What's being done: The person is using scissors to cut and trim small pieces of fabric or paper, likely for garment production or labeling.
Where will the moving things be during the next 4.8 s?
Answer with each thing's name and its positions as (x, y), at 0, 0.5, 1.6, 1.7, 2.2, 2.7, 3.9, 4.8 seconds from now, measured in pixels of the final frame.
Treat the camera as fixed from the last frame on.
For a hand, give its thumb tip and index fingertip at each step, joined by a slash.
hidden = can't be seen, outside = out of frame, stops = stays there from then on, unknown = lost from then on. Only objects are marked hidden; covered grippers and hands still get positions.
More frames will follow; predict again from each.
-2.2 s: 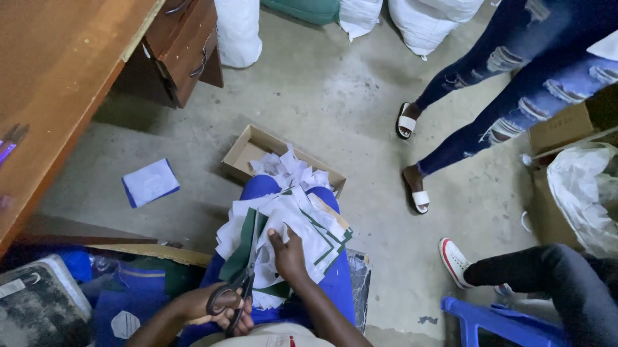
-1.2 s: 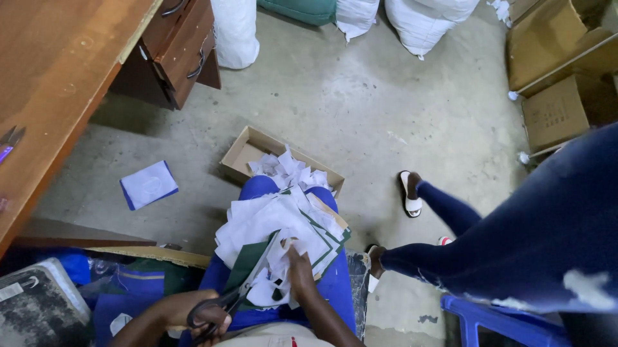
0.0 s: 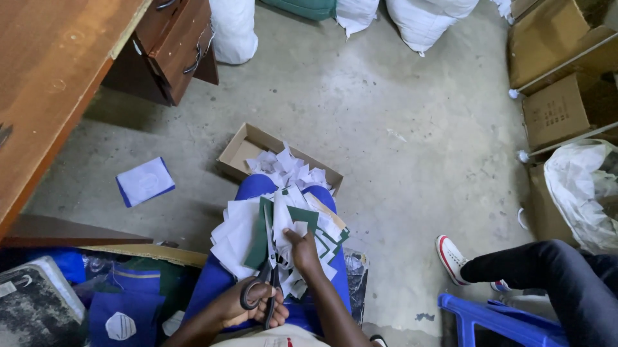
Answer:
black-handled scissors: (271, 262) (268, 261) (229, 271) (212, 267) (274, 262) (268, 263) (269, 248) (239, 207)
green fabric piece with round logo: (280, 237) (279, 241) (242, 226) (221, 224) (287, 224) (292, 222) (285, 225) (270, 233)
left hand: (277, 285)/(282, 301) (263, 284)/(266, 304) (238, 291)/(255, 295) (217, 295)/(235, 298) (277, 294)/(284, 306) (268, 299)/(270, 314) (269, 271)/(271, 287) (249, 229)/(244, 214)
right hand: (286, 228)/(286, 219) (287, 244)/(292, 237) (219, 236)/(229, 231) (214, 229)/(214, 222) (287, 220)/(301, 221) (284, 222)/(288, 211) (283, 238)/(285, 244) (308, 251)/(303, 230)

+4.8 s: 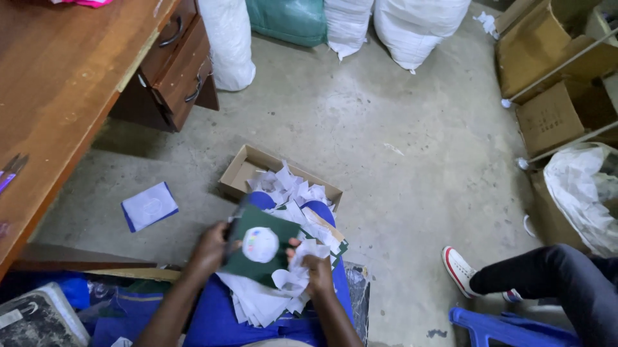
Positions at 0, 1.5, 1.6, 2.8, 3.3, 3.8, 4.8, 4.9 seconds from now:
black-handled scissors: (233, 222) (243, 215) (245, 215) (272, 228) (239, 307) (245, 307) (240, 307) (243, 302)
green fabric piece with round logo: (261, 245) hidden hidden outside stops
green fabric piece with round logo: hidden (263, 272) (266, 273) (268, 274) (273, 250) (278, 248) (271, 245) (271, 244)
left hand: (243, 243)/(239, 229) (255, 247)/(255, 245) (258, 247)/(256, 242) (259, 256)/(255, 252) (220, 346)/outside (227, 344)/outside (232, 346)/outside (235, 339)/outside
right hand: (302, 263)/(297, 243) (242, 270)/(266, 263) (244, 270)/(265, 263) (272, 256)/(270, 254) (288, 241)/(289, 242) (294, 231)/(297, 227) (288, 230)/(293, 225) (289, 230)/(290, 227)

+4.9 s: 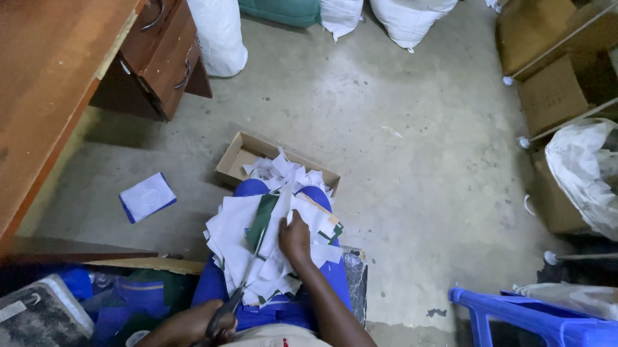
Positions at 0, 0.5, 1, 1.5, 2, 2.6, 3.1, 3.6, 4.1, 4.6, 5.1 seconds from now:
black-handled scissors: (241, 288) (256, 269) (264, 255) (256, 259) (233, 285) (255, 264) (244, 275) (258, 262) (245, 267) stops
green fabric piece with round logo: (268, 231) (267, 235) (269, 237) (262, 242) (257, 263) (259, 246) (255, 252) (254, 245) (251, 251) stops
left hand: (235, 325)/(231, 336) (257, 299)/(256, 312) (272, 275)/(276, 288) (256, 283)/(259, 298) (223, 319)/(218, 329) (252, 300)/(272, 303) (239, 311)/(246, 319) (260, 292)/(278, 296) (243, 296)/(255, 308) (249, 298)/(255, 312) (244, 294)/(253, 308)
right hand: (285, 217)/(287, 213) (282, 220)/(286, 214) (279, 224)/(285, 216) (281, 236)/(278, 230) (259, 232)/(272, 234) (267, 235)/(276, 226) (262, 235)/(273, 230) (259, 231)/(263, 228) (255, 231)/(262, 234) (253, 227)/(258, 231) (255, 235)/(263, 241)

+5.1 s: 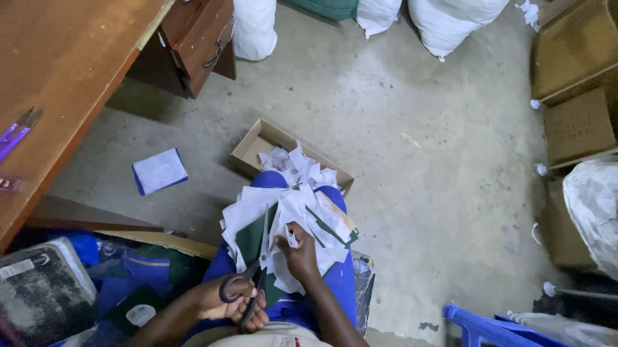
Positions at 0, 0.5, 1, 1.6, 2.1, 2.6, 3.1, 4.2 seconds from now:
black-handled scissors: (262, 264) (253, 271) (236, 278) (254, 269) (255, 271) (249, 274) (240, 271) (261, 270)
green fabric piece with round logo: (267, 249) (268, 255) (266, 259) (272, 243) (275, 249) (272, 257) (272, 260) (276, 255)
left hand: (256, 290)/(263, 306) (245, 297)/(241, 312) (267, 285)/(260, 298) (238, 305)/(243, 316) (245, 294)/(241, 311) (237, 300)/(230, 315) (226, 310)/(219, 322) (250, 296)/(250, 313)
right hand: (275, 233)/(282, 241) (286, 240)/(288, 234) (281, 232)/(280, 239) (293, 222)/(301, 215) (290, 229)/(299, 222) (292, 255)/(289, 260) (303, 235)/(305, 252) (287, 229)/(301, 223)

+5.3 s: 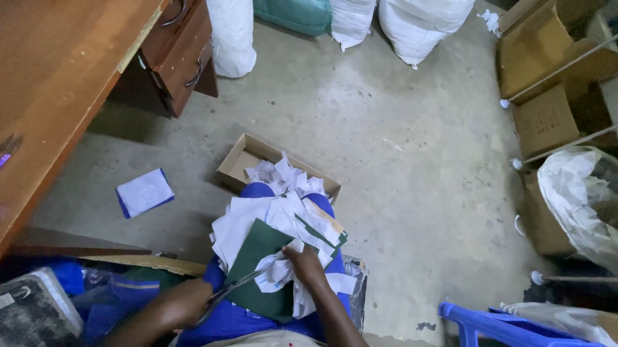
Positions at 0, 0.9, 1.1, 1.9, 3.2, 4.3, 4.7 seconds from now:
black-handled scissors: (230, 287) (244, 277) (245, 280) (238, 282) (234, 267) (209, 230) (236, 183)
green fabric piece with round logo: (267, 271) (261, 257) (263, 258) (258, 266) (257, 270) hidden hidden
crumpled white backing scrap: hidden hidden hidden (269, 272) (260, 283) (296, 277) (279, 298)
left hand: (211, 308)/(205, 315) (237, 310)/(241, 325) (239, 309)/(238, 326) (228, 312)/(222, 325) (226, 296)/(217, 306) (209, 252)/(203, 239) (238, 213)/(228, 204)
right hand: (288, 245)/(288, 242) (270, 245)/(278, 228) (271, 246)/(281, 235) (266, 268)/(268, 263) (270, 284)/(266, 278) (287, 269)/(289, 262) (262, 307)/(275, 273)

